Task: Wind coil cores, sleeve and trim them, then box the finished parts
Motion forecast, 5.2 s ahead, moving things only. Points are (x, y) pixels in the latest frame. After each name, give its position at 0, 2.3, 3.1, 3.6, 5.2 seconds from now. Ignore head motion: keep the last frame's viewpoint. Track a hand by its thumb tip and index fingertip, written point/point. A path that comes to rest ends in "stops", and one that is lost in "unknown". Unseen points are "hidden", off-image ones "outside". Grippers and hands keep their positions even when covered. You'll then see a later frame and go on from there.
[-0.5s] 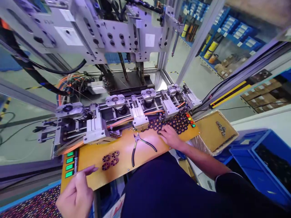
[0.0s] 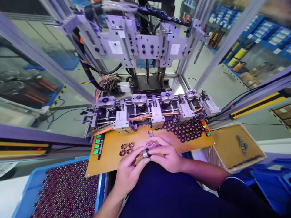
black ring core: (146, 153) (139, 97) stops
black ring core: hidden (181, 132) (163, 149) (173, 87) (167, 94)
left hand: (149, 156)/(149, 145) (114, 156)/(110, 148) (165, 153)/(166, 145) (119, 149)/(109, 144) (118, 147)/(113, 141)
right hand: (149, 158)/(145, 157) (181, 136)/(179, 133) (164, 152)/(162, 152) (173, 93)/(172, 94) (173, 99)/(165, 97)

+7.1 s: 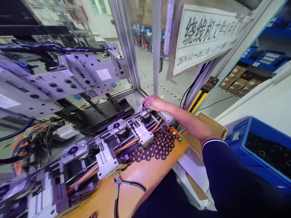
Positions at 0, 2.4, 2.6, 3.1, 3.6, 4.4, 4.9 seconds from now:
right hand: (146, 106)/(143, 108) (181, 134)/(179, 131) (180, 136)/(182, 137) (176, 134)/(178, 140) (178, 135)/(181, 143) outside outside

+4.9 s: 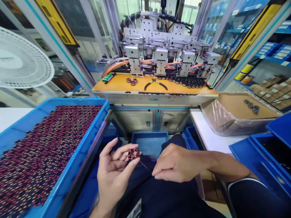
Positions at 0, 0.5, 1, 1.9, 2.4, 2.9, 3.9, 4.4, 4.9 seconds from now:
red wire-wound coil: (133, 154) (144, 149) (145, 150) (147, 153) (154, 156) (155, 158) (153, 160) (151, 160) (149, 159)
left hand: (138, 157)/(120, 140) (144, 156)/(132, 138) (144, 156)/(133, 139) (148, 157)/(146, 149) (153, 160)/(153, 152) (155, 165)/(155, 155) (151, 167)/(149, 155) (153, 170)/(151, 154) (151, 168)/(151, 156)
right hand: (155, 177)/(154, 180) (144, 153)/(149, 151) (146, 153)/(152, 151) (151, 151)/(157, 151) (155, 152)/(153, 146) (147, 148)/(150, 149) (157, 154)/(157, 158) (157, 158)/(157, 160) (159, 164)/(159, 163)

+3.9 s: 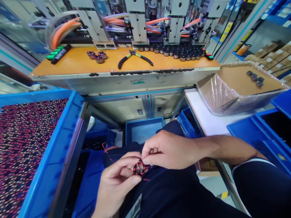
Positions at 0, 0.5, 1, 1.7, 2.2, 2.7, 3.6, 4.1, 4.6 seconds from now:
red wire-wound coil: (139, 169) (136, 173) (132, 173) (132, 177) (133, 168) (132, 162) (130, 174) (126, 190) (124, 169)
left hand: (139, 176)/(135, 162) (140, 184)/(136, 162) (136, 186)/(135, 166) (129, 192)/(141, 170) (139, 178)/(132, 159) (132, 171)/(130, 160) (131, 185)/(135, 168) (100, 207)/(129, 179) (124, 189)/(117, 178)
right hand: (145, 161)/(145, 167) (143, 168)/(144, 170) (147, 179)/(148, 174) (141, 177)/(142, 173) (139, 169)/(139, 169) (139, 164)/(140, 165) (136, 174)/(138, 176) (133, 185)/(144, 190) (134, 169)/(134, 170)

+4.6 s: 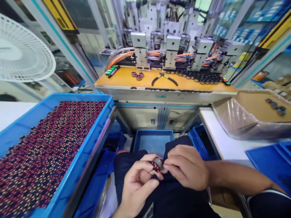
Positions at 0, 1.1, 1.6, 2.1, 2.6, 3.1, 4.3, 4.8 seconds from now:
red wire-wound coil: (157, 164) (158, 167) (155, 159) (157, 156) (155, 157) (155, 158) (161, 154) (159, 154)
left hand: (156, 182)/(152, 170) (137, 170)/(154, 159) (156, 172)/(148, 163) (155, 161)/(159, 155) (153, 163)/(146, 159) (155, 166)/(150, 158) (159, 161)/(159, 149) (158, 163)/(162, 156)
right hand: (167, 165)/(166, 166) (162, 168)/(161, 170) (163, 155)/(164, 159) (164, 155)/(165, 161) (160, 158)/(164, 162) (159, 169)/(152, 161) (167, 158)/(165, 158) (180, 156)/(177, 149)

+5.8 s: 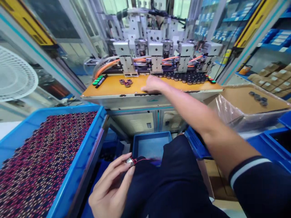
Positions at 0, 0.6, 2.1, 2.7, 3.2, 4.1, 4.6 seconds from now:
red wire-wound coil: (131, 161) (137, 159) (142, 162) (144, 164) (143, 164) (97, 201) outside
wire cutters with black and green handles: (152, 87) (166, 161) (168, 168) (165, 171) (165, 170) (143, 106) (135, 82)
left hand: (134, 170)/(132, 165) (136, 165)/(137, 163) (143, 171)/(129, 167) (142, 175)/(130, 171) (141, 173)/(130, 169) (105, 204)/(104, 190) outside
right hand: (141, 91)/(148, 83) (170, 169)/(159, 154) (179, 185)/(157, 160) (178, 191)/(156, 175) (176, 182)/(161, 178) unknown

